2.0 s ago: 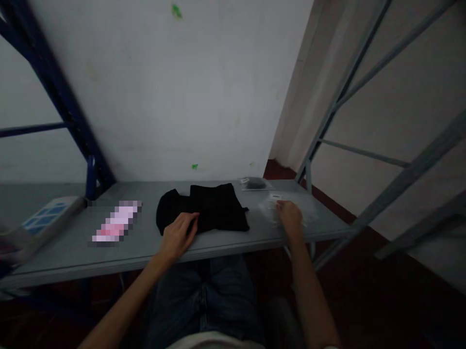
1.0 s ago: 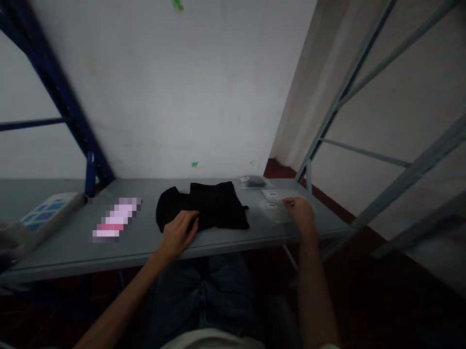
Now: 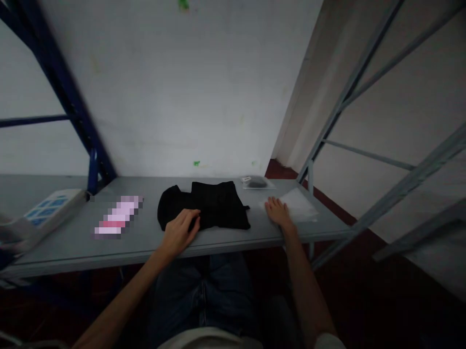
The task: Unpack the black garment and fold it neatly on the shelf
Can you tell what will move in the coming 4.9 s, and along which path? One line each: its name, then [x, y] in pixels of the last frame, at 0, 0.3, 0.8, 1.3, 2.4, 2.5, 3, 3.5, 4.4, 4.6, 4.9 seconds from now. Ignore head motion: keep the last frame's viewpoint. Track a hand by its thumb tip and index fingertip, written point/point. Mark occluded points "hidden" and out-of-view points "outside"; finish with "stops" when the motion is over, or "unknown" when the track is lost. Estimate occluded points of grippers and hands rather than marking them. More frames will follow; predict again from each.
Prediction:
black fabric garment: [218, 203] [218, 203] [218, 203] [218, 203] [217, 202] [217, 202] [216, 202] [210, 203] [220, 196] [221, 189] [222, 173]
left hand: [199, 219]/[201, 214] [199, 220]/[201, 214] [198, 219]/[201, 213] [199, 220]/[201, 213] [195, 218]/[196, 210] [194, 218]/[197, 210] [195, 217]/[196, 209] [195, 216]/[193, 205] [214, 197]/[219, 181] [220, 197]/[229, 178] [220, 176]/[219, 168]
right hand: [267, 205]/[270, 199] [274, 199]/[275, 195] [275, 202]/[285, 199] [273, 203]/[286, 199] [237, 200]/[238, 197] [238, 201]/[239, 199] [236, 195]/[236, 196] [207, 182]/[203, 183] [231, 200]/[233, 196] [225, 194]/[226, 184] [229, 185]/[238, 175]

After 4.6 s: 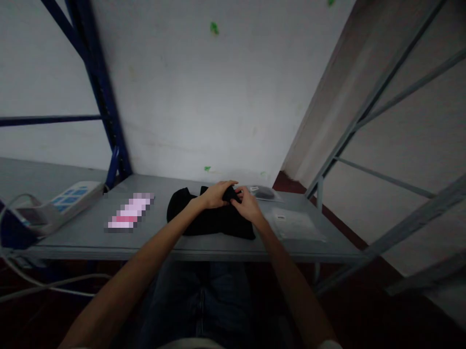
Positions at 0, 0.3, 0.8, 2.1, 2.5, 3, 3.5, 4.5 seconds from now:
black fabric garment: [229, 196] [232, 181] [231, 172] [222, 208] [209, 212] stops
left hand: [227, 203]/[238, 186] [229, 183]/[229, 175] [232, 166]/[226, 163] [212, 215]/[211, 205] [176, 196]/[167, 193] [177, 204]/[177, 197] [184, 209]/[186, 207] [183, 200]/[185, 200]
right hand: [233, 201]/[234, 192] [238, 193]/[247, 184] [232, 202]/[239, 194] [240, 202]/[240, 198] [241, 202]/[241, 198] [242, 202]/[242, 198] [251, 211]/[249, 206] [251, 234]/[246, 233]

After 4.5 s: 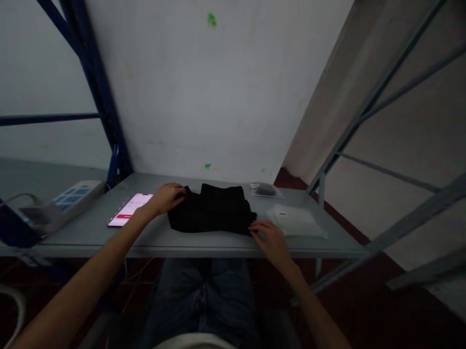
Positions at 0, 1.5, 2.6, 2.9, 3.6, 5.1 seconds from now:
black fabric garment: [265, 189] [265, 189] [265, 189] [265, 189] [265, 189] [234, 201]
clear plastic bag: [264, 190] [264, 190] [264, 190] [264, 190] [264, 190] [234, 197]
left hand: [184, 198]/[186, 197] [213, 192]/[213, 190] [207, 202]/[207, 192] [207, 202]/[206, 193] [206, 203]/[204, 193] [224, 211]/[224, 198]
right hand: [252, 231]/[248, 230] [237, 191]/[234, 186] [224, 204]/[230, 194] [223, 204]/[231, 193] [229, 205]/[236, 195] [234, 203]/[230, 201]

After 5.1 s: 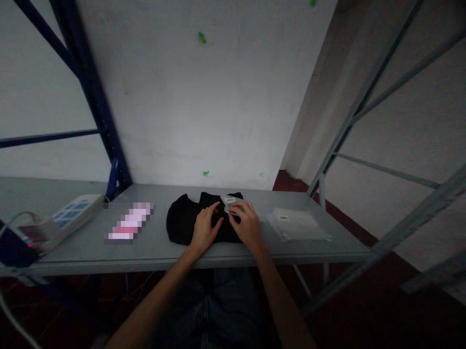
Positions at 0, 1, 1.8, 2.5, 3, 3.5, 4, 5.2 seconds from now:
black fabric garment: [232, 207] [231, 208] [231, 210] [229, 214] [231, 214] [239, 203] [245, 201] [234, 212]
clear plastic bag: [232, 204] [229, 207] [228, 208] [221, 210] [223, 207] [210, 213] [190, 210] [198, 214]
left hand: [223, 219]/[222, 206] [217, 215]/[216, 216] [212, 215]/[214, 214] [216, 218]/[219, 211] [220, 221]/[220, 207] [208, 214]/[205, 209] [179, 212]/[171, 210] [187, 214]/[178, 212]
right hand: [232, 210]/[228, 208] [237, 215]/[236, 215] [241, 213]/[236, 212] [234, 221]/[230, 209] [232, 218]/[229, 210] [248, 201]/[244, 198] [256, 199]/[253, 200] [251, 220]/[247, 206]

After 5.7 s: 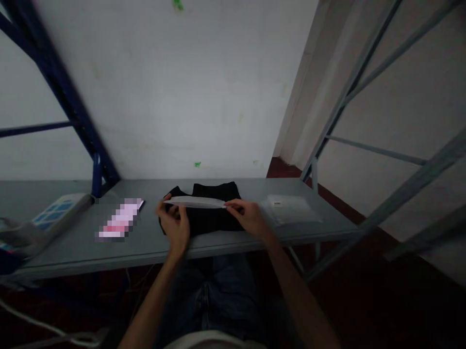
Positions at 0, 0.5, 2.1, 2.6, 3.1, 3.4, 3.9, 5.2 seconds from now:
clear plastic bag: [195, 203] [204, 199] [245, 195] [293, 204] stops
left hand: [183, 204]/[170, 199] [209, 215]/[208, 207] [213, 218]/[215, 213] [211, 216]/[212, 215] [211, 216]/[212, 215] [211, 216]/[212, 216] [222, 215]/[221, 207] [206, 203]/[187, 191]
right hand: [229, 207]/[224, 205] [223, 206]/[215, 204] [269, 191]/[270, 197] [323, 205]/[322, 211] [320, 210]/[324, 211] [300, 195]/[301, 194] [242, 205]/[242, 204] [242, 203]/[243, 203]

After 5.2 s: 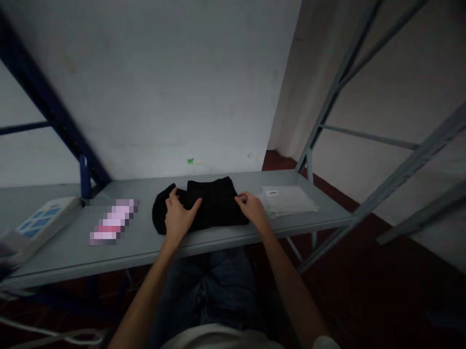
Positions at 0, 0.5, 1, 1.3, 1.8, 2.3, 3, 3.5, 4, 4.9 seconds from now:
black fabric garment: [215, 204] [212, 205] [201, 208] [203, 208] [202, 208] [197, 209] [198, 209] [199, 208] [204, 207] [204, 202]
left hand: [199, 201]/[180, 190] [190, 196]/[187, 196] unknown
right hand: [236, 199]/[238, 198] [239, 198]/[239, 195] [238, 198]/[239, 195] [240, 196]/[240, 189] [249, 208]/[238, 207] [228, 216]/[223, 215] [235, 209]/[227, 208] [239, 211]/[232, 203] [240, 206]/[234, 203] [237, 184]/[235, 183]

